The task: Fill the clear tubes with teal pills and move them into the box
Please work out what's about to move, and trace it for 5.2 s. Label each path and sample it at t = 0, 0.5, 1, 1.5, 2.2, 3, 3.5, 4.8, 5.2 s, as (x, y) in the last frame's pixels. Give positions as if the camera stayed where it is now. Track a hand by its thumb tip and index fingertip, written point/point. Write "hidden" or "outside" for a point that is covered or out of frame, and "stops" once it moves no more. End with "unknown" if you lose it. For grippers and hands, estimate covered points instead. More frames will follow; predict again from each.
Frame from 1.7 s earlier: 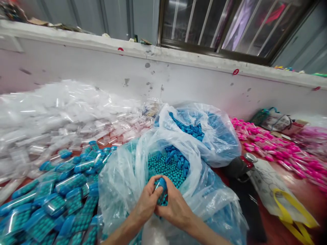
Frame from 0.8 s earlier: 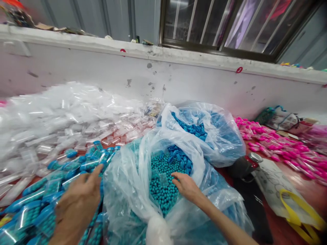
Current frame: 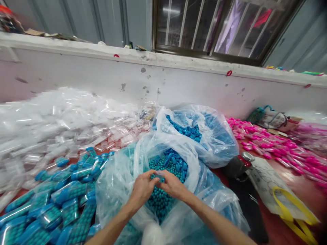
clear pill tube: (157, 178) (155, 180) (165, 178) (154, 184) (154, 184) (151, 187) (157, 184) (157, 184) (158, 187)
blue tube cap: hidden hidden hidden hidden hidden (161, 171) (159, 174) (159, 174) (157, 177)
left hand: (156, 178)/(158, 174) (149, 191)/(154, 179) (165, 177)/(165, 178) (160, 177)/(157, 179) (160, 182)/(158, 181) (154, 181)/(154, 182) (159, 180)/(159, 179) (159, 179)/(156, 170) (160, 179)/(159, 174)
right hand: (158, 183)/(156, 176) (158, 192)/(157, 191) (169, 180)/(168, 173) (167, 164)/(165, 165) (165, 170)/(166, 168) (160, 173)/(156, 170) (161, 178)/(155, 177) (159, 181)/(158, 170) (152, 194)/(156, 173)

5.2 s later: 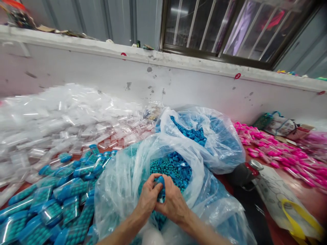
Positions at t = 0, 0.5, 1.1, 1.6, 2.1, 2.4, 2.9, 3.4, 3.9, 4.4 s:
clear pill tube: (161, 192) (121, 182) hidden hidden hidden hidden hidden hidden hidden hidden
blue tube cap: (160, 180) (129, 177) hidden hidden hidden hidden hidden hidden hidden hidden
clear pill tube: (162, 206) (162, 206) (157, 189) (163, 193) (164, 186) (162, 181) (157, 182) (162, 185) (162, 186) (160, 190)
blue tube cap: hidden hidden hidden hidden hidden hidden (171, 183) (165, 176) (164, 178) (162, 182)
left hand: (163, 183)/(163, 177) (128, 180)/(129, 170) (140, 192)/(142, 179) (158, 189)/(159, 193) (170, 178)/(168, 181) (168, 173)/(165, 176) (163, 172)/(159, 176) (167, 180)/(165, 174) (166, 181)/(164, 174) (164, 182)/(162, 177)
right hand: (155, 198)/(159, 176) (164, 187)/(162, 179) (157, 197)/(157, 198) (169, 191)/(171, 193) (180, 183)/(176, 184) (161, 198)/(162, 195) (173, 184)/(170, 184) (168, 178)/(166, 178) (170, 181)/(165, 180) (169, 186)/(165, 185)

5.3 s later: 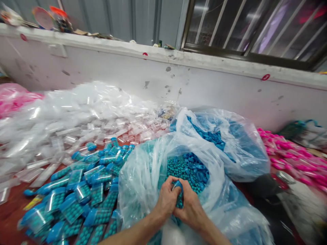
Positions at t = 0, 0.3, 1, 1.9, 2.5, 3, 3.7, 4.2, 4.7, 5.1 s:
clear pill tube: (178, 197) (174, 199) (129, 197) hidden hidden hidden hidden hidden hidden hidden
blue tube cap: (178, 186) (175, 188) (134, 187) hidden hidden hidden hidden hidden hidden hidden
pile of filled blue-capped tubes: (84, 191) (84, 191) (84, 191) (79, 194) (60, 202) (67, 202) (73, 173) (84, 179) (97, 173) (99, 170)
left hand: (180, 189)/(181, 185) (177, 189)/(179, 185) (133, 187)/(139, 184) (97, 191)/(102, 184) outside/(26, 236) (71, 203)/(78, 192) (30, 209)/(35, 196) (51, 199)/(58, 188) outside (70, 185)/(72, 173)
right hand: (175, 205)/(175, 182) (170, 210)/(170, 183) (149, 214)/(145, 181) unknown

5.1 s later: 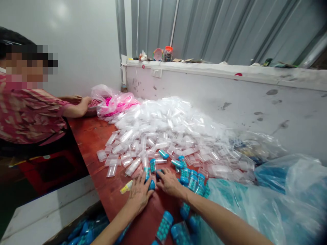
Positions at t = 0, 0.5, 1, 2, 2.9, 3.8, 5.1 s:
pile of filled blue-capped tubes: (176, 191) (171, 197) (172, 201) (163, 218) (147, 222) outside outside
left hand: (149, 190)/(152, 177) (157, 177)/(158, 167) (163, 180)/(162, 171) outside (137, 191)/(133, 179) outside outside
right hand: (158, 184)/(157, 175) (170, 165)/(163, 156) (178, 171)/(178, 161) (186, 198)/(183, 187) (170, 174)/(177, 168) (189, 198)/(188, 192) (176, 232)/(177, 230)

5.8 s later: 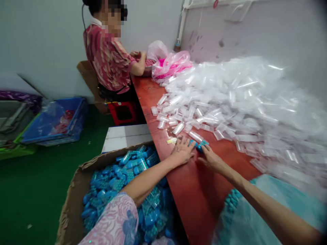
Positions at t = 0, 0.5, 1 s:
left hand: (194, 154)/(194, 143) (151, 210)/(155, 205) (160, 214)/(164, 207)
right hand: (199, 158)/(200, 146) (166, 189)/(161, 182) (190, 195)/(184, 191)

